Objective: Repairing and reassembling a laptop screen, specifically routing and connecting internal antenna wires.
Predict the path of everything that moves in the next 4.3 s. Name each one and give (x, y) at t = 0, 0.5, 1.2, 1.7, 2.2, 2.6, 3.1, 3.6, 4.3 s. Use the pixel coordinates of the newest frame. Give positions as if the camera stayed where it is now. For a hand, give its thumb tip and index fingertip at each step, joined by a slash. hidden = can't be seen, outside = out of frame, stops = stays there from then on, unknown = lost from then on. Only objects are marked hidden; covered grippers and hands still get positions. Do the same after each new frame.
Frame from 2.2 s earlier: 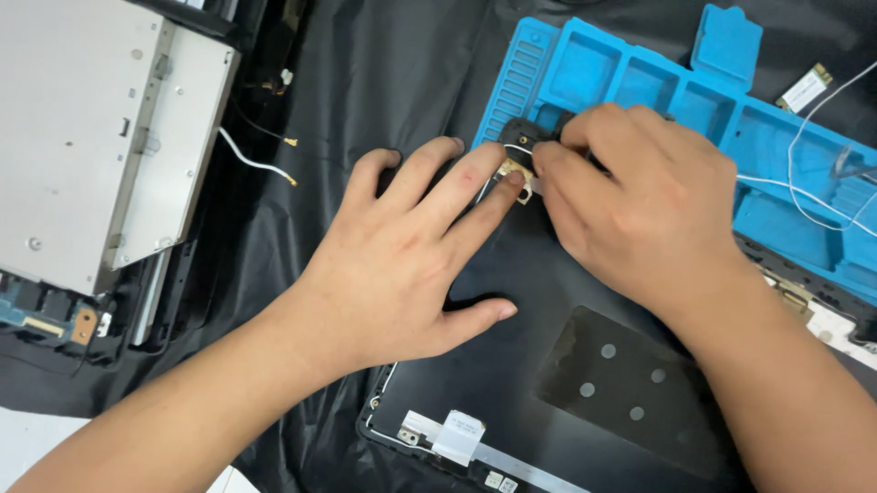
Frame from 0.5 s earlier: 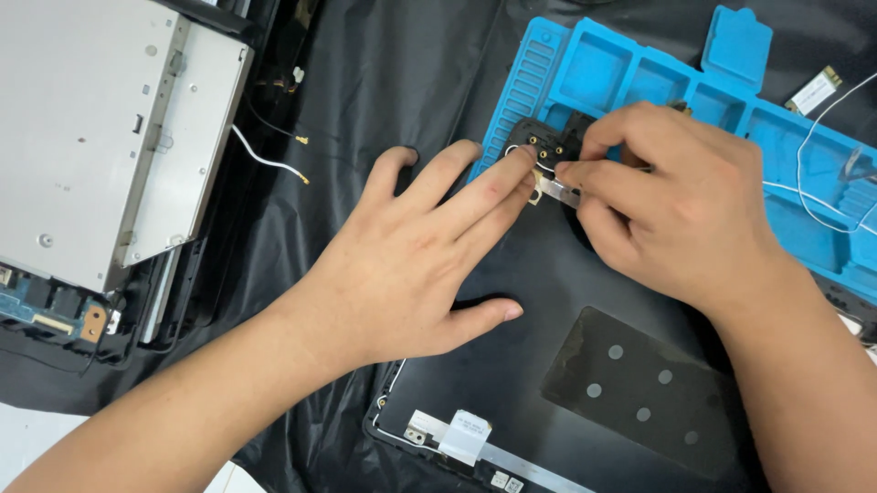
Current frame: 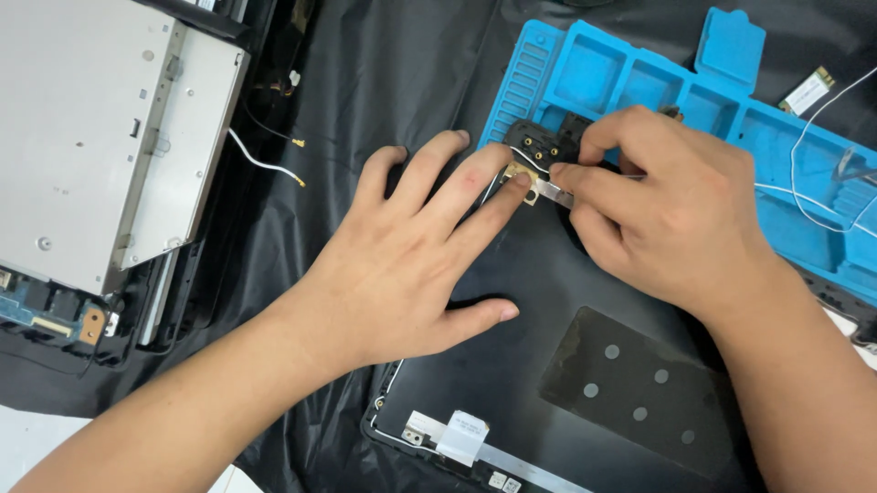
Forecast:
small metal hinge plate: (525, 181) (525, 179) (528, 189) (533, 192) (524, 172) (536, 171) (545, 169) (549, 154) (549, 152)
left hand: (510, 313)/(515, 179) (510, 308)/(515, 177) (507, 311)/(513, 179) (508, 314)/(522, 176) (508, 314)/(536, 179) (510, 314)/(515, 183) (512, 314)/(517, 183) (511, 310)/(521, 180) (513, 313)/(532, 171)
right hand: (584, 188)/(566, 179) (572, 168)/(562, 156) (580, 186)/(566, 182) (591, 192)/(576, 179) (597, 184)/(577, 172) (593, 181)/(579, 169) (586, 170)/(577, 168) (585, 176)/(569, 174) (597, 176)/(581, 171)

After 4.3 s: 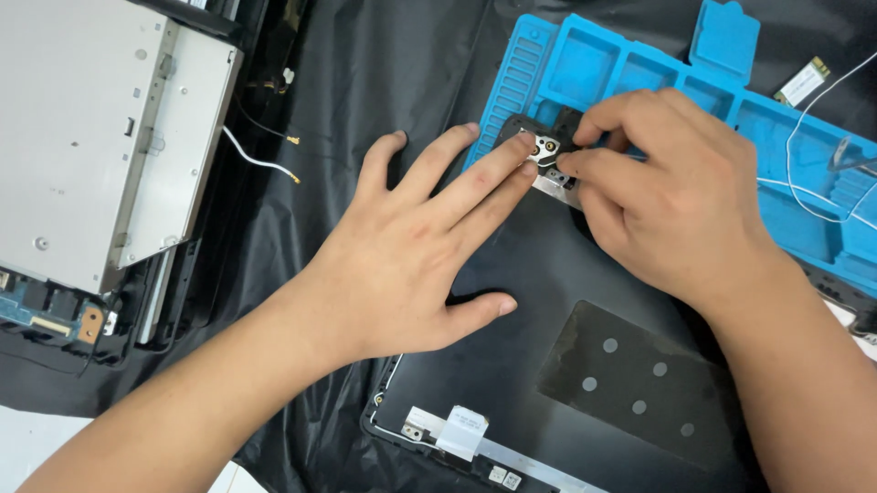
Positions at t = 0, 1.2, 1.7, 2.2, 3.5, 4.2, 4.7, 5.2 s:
white antenna wire: (552, 163) (577, 170) (578, 162) (582, 167) (588, 168) (594, 134) (591, 131) (621, 139)
left hand: (508, 306)/(524, 166) (533, 297)/(556, 169) (550, 253)/(532, 188) (550, 262)/(555, 168) (549, 260)/(556, 168) (544, 252)/(582, 139) (548, 256)/(565, 170) (558, 255)/(570, 154)
right hand: (590, 171)/(573, 166) (606, 177)/(597, 169) (612, 171)/(590, 158) (624, 173)/(607, 162) (613, 181)/(609, 164) (608, 137)/(619, 132) (621, 129)/(628, 122) (591, 179)/(590, 130)

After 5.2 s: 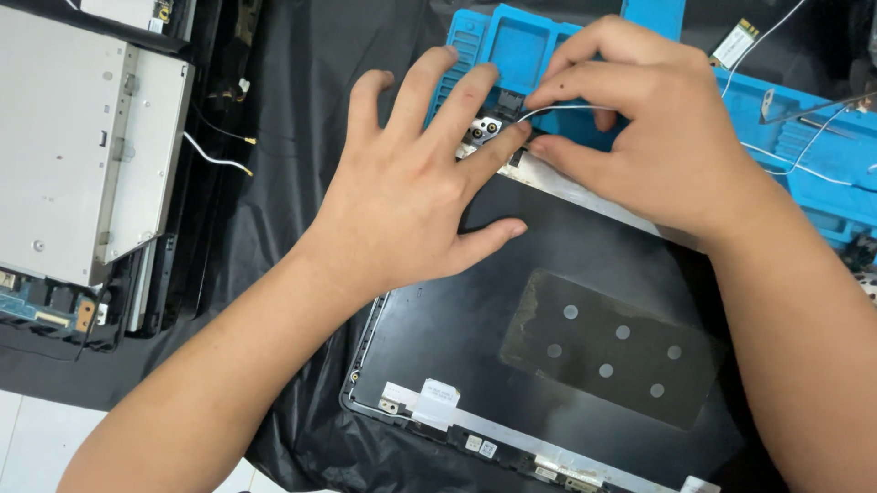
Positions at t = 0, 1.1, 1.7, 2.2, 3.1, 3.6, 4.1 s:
white antenna wire: (559, 107) (558, 109) (574, 115) (538, 79) (556, 91) (567, 78) (549, 49)
black display cable with connector: (510, 103) (523, 108) (533, 98) (543, 66) (528, 87) (531, 76) (525, 88)
left hand: (517, 225)/(512, 127) (516, 213)/(503, 150) (496, 204)/(505, 136) (513, 220)/(521, 136) (514, 202)/(517, 133) (515, 203)/(517, 119) (513, 206)/(514, 133)
right hand: (540, 150)/(529, 103) (551, 144)/(544, 106) (557, 125)/(573, 86) (562, 79)/(560, 70) (547, 97)/(555, 85) (558, 88)/(570, 67) (590, 57)/(575, 46)

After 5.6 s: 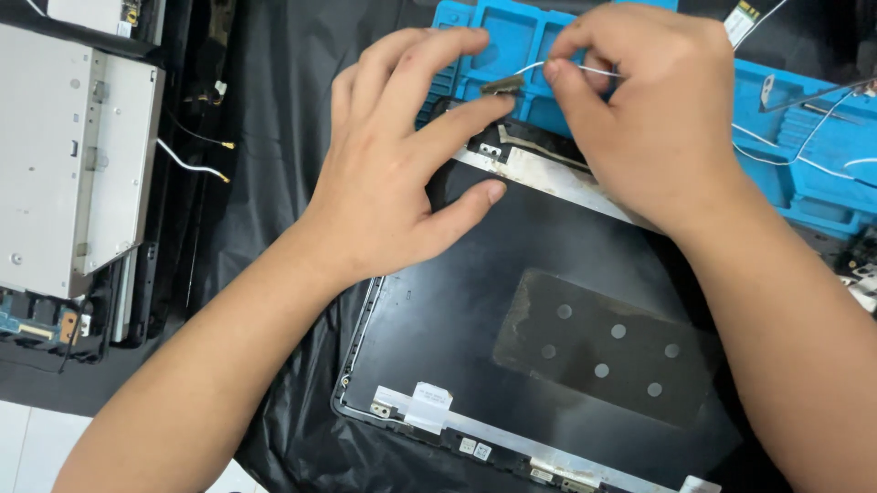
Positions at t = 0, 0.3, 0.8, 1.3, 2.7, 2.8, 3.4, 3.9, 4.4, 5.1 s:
white antenna wire: (540, 64) (534, 73) (527, 73) (522, 64) (524, 71) (526, 73) (525, 96) (495, 120) (491, 121) (475, 123)
small metal hinge plate: (451, 115) (468, 124) stops
black display cable with connector: (503, 85) (503, 85) (503, 85) (503, 85) (503, 85) (503, 85) (502, 100) (499, 88) (505, 64) (496, 74)
left hand: (493, 193)/(503, 107) (446, 138)/(448, 112) (407, 132)/(412, 131) (427, 149)/(420, 127) (422, 145)/(422, 136) (418, 148)/(420, 136) (437, 163)/(427, 148) (438, 165)/(424, 144) (434, 160)/(424, 147) (436, 152)/(433, 141)
right hand: (568, 66)/(566, 63) (559, 77)/(549, 72) (557, 74)/(539, 75) (570, 74)/(544, 62) (569, 78)/(543, 73) (579, 83)/(551, 77) (536, 99)/(545, 95) (505, 151)/(497, 135) (480, 148)/(479, 109) (485, 129)/(480, 119)

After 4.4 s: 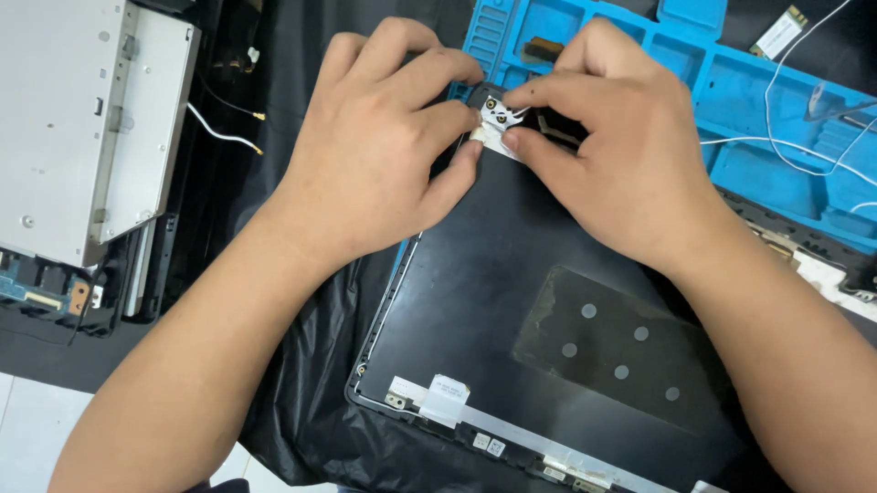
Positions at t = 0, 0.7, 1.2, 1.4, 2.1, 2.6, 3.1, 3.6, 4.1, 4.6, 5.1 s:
white antenna wire: (525, 111) (508, 112) (520, 82) (502, 112) (511, 124) (519, 142) (550, 130) (566, 109) (551, 111) (544, 95) (548, 99)
small metal hinge plate: (499, 115) (496, 117) (492, 141) (491, 151) (489, 148) (491, 136) (481, 136) (479, 133) stops
left hand: (463, 149)/(454, 134) (466, 140)/(465, 128) (453, 144)/(478, 128) (457, 166)/(464, 156) (475, 191)/(442, 175) (465, 164)/(467, 134) (453, 172)/(448, 142) (479, 196)/(498, 144) (486, 204)/(512, 131) (489, 197)/(515, 111) (488, 198)/(503, 129)
right hand: (510, 138)/(514, 97) (518, 119)/(514, 108) (538, 89)/(541, 80) (526, 110)/(539, 100) (519, 131)/(540, 126) (527, 151)/(543, 156) (542, 140)/(559, 132) (565, 124)/(571, 99) (564, 154)/(591, 136) (550, 139)/(548, 127) (567, 121)/(578, 105)

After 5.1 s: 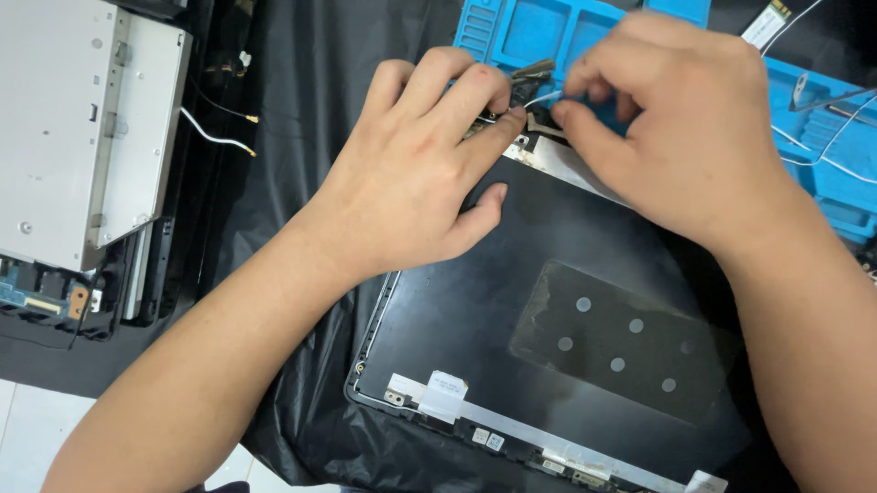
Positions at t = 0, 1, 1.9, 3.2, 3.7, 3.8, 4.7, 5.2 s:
white antenna wire: (548, 96) (608, 58) (646, 7) (503, 8) outside outside (578, 97) outside
black display cable with connector: (533, 71) (533, 71) (533, 71) (533, 71) (533, 71) (517, 60) (580, 58) (572, 89)
right hand: (567, 118)/(578, 102) (564, 103)/(515, 75) (584, 81)/(571, 66) (502, 44)/outside (547, 23)/(553, 3) (551, 68)/(545, 41) (570, 98)/(581, 84) (594, 106)/(571, 71)

